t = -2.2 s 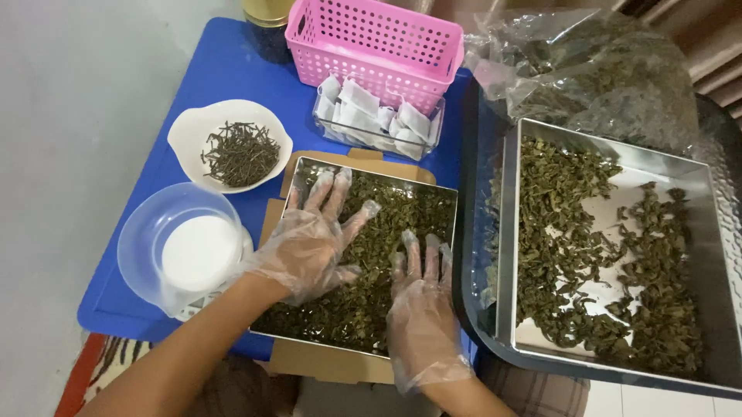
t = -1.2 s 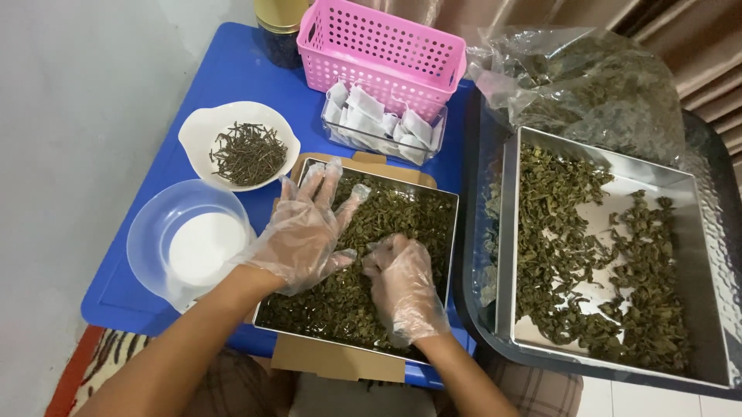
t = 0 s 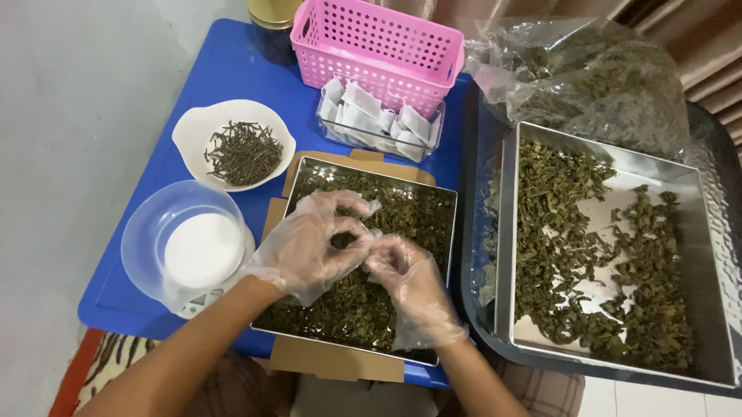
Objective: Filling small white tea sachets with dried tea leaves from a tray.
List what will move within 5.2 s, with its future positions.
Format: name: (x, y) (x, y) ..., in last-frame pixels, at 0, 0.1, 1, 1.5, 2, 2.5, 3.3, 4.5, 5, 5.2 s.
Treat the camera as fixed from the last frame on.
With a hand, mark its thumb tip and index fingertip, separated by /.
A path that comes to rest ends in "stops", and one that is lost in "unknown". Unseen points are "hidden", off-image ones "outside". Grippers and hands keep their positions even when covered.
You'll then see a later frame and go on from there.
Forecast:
pile of dried green tea leaves: (357, 278) (357, 278) (362, 257) (361, 259) (357, 262) (358, 269) stops
small tea leaf with stem: hidden hidden hidden hidden hidden (375, 255) (374, 245) (378, 241) (376, 236) (376, 244)
left hand: (371, 244)/(360, 246) (366, 247)/(355, 244) (345, 292)/(353, 213) (331, 274)/(355, 217) (323, 259)/(355, 216) (377, 272)/(361, 237) (360, 251)/(358, 246) (368, 249)/(365, 245) (367, 245)/(365, 238) (368, 243)/(360, 240)
right hand: (367, 258)/(368, 248) (382, 250)/(377, 243) (380, 245)/(390, 222) (376, 270)/(383, 276) (394, 276)/(394, 281) (389, 265)/(383, 266) (390, 247)/(380, 245) (379, 244)/(384, 252) (378, 250)/(378, 237) (363, 259)/(371, 249)

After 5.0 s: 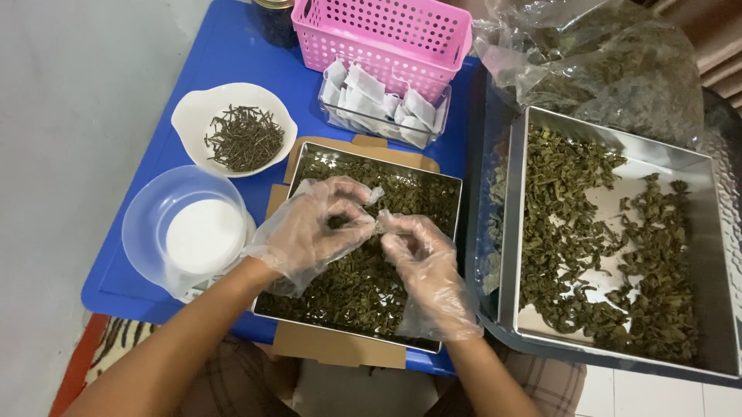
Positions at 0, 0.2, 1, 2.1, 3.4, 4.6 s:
pile of dried green tea leaves: (363, 257) (363, 257) (363, 257) (363, 257) (363, 257) (358, 238)
small tea leaf with stem: (379, 226) (379, 234) (365, 217) hidden hidden hidden
left hand: (369, 235)/(367, 228) (370, 233)/(363, 230) (357, 213)/(354, 212) (302, 147)/(293, 137) (380, 234)/(369, 224) (324, 203)/(337, 177)
right hand: (381, 241)/(381, 227) (366, 249)/(373, 240) (389, 234)/(382, 226) (382, 231)/(381, 237) (384, 243)/(375, 244) (359, 249)/(367, 238)

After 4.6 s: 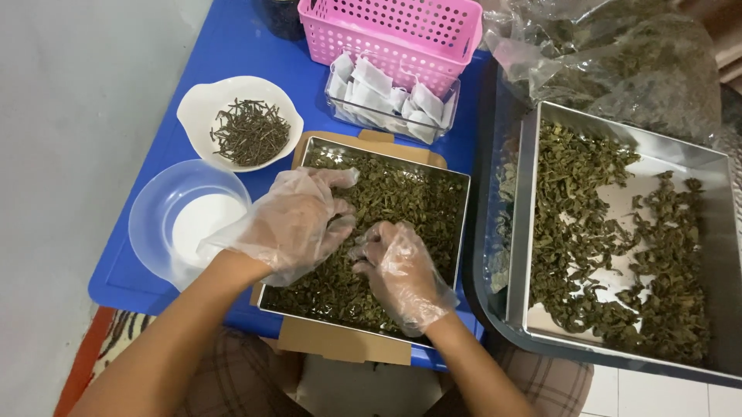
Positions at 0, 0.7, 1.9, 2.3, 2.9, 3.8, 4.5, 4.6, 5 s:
pile of dried green tea leaves: (365, 237) (364, 238) (369, 263) (369, 263) (364, 242) (361, 243) (365, 254) stops
left hand: (330, 201)/(343, 175) (341, 180)/(351, 188) (385, 247)/(366, 234) (380, 241)/(367, 238) (332, 187)/(347, 176) (342, 205)/(360, 200) (373, 240)/(358, 237) (364, 236)/(355, 236) (366, 229)/(363, 226)
right hand: (365, 247)/(373, 236) (364, 251)/(366, 251) (381, 242)/(369, 239) (384, 235)/(378, 230) (373, 236)/(379, 219) (373, 226)/(371, 210) (373, 242)/(382, 243) (378, 240)/(383, 240) (397, 227)/(393, 226)

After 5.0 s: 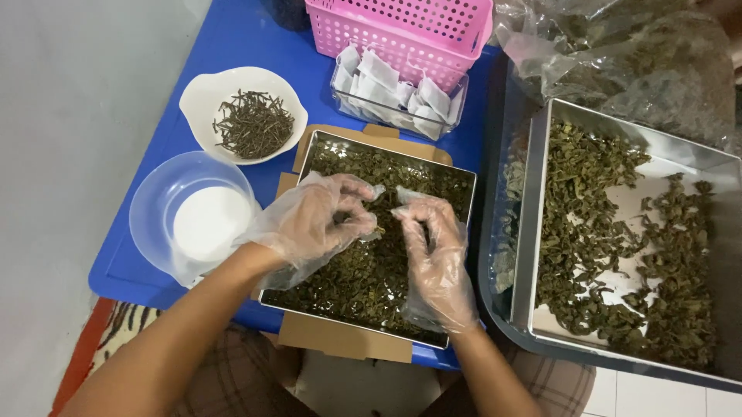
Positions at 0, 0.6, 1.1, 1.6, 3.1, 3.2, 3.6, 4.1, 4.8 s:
left hand: (370, 226)/(367, 223) (357, 233)/(347, 162) (344, 274)/(353, 191) (333, 255)/(351, 188) (356, 211)/(354, 207) (317, 173)/(342, 185) (318, 168)/(348, 174) (302, 165)/(334, 160) (303, 162)/(330, 155)
right hand: (401, 224)/(398, 224) (357, 298)/(353, 236) (367, 263)/(375, 218) (409, 232)/(402, 218) (387, 238)/(387, 227) (393, 236)/(397, 210) (408, 304)/(388, 276) (392, 250)/(380, 266) (361, 263)/(346, 272)

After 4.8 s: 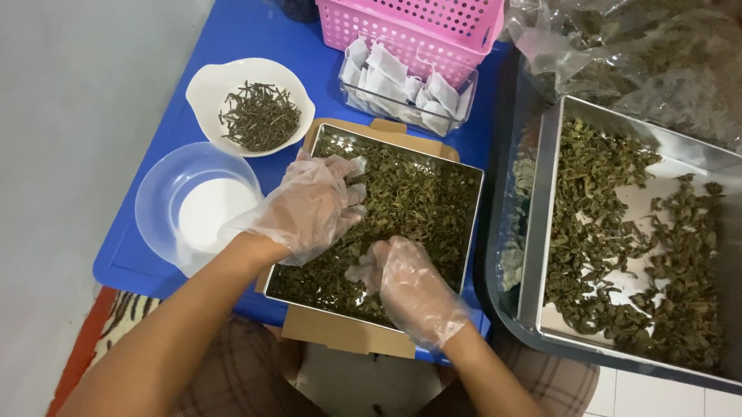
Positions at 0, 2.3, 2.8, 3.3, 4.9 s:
left hand: (312, 156)/(340, 149) (350, 193)/(340, 134) (362, 242)/(367, 192) (340, 230)/(386, 202) (351, 238)/(378, 219)
right hand: (370, 259)/(355, 267) (377, 256)/(415, 201) (381, 257)/(423, 208) (397, 248)/(445, 201) (390, 225)/(445, 197)

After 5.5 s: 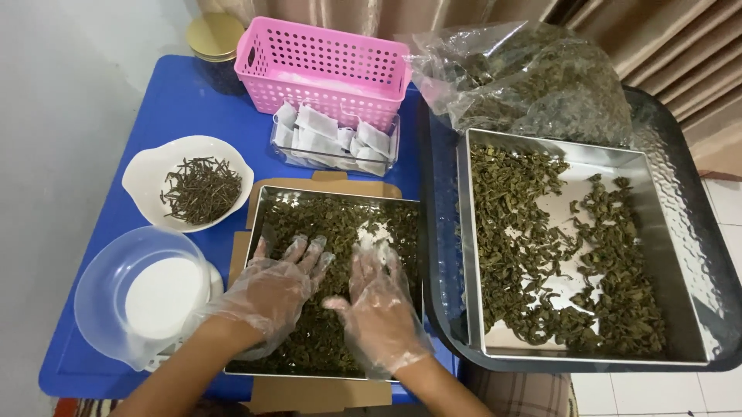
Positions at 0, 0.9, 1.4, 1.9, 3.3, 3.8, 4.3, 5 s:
left hand: (296, 297)/(329, 265) (296, 293)/(330, 266) (294, 292)/(327, 267) (301, 290)/(327, 268) (300, 300)/(322, 266) (302, 306)/(321, 271) (294, 299)/(312, 263) (282, 282)/(299, 247)
right hand: (332, 297)/(354, 253) (346, 249)/(381, 209) (332, 290)/(357, 242) (354, 267)/(392, 231) (336, 274)/(369, 230) (341, 271)/(372, 233) (335, 273)/(364, 227) (336, 267)/(365, 229)

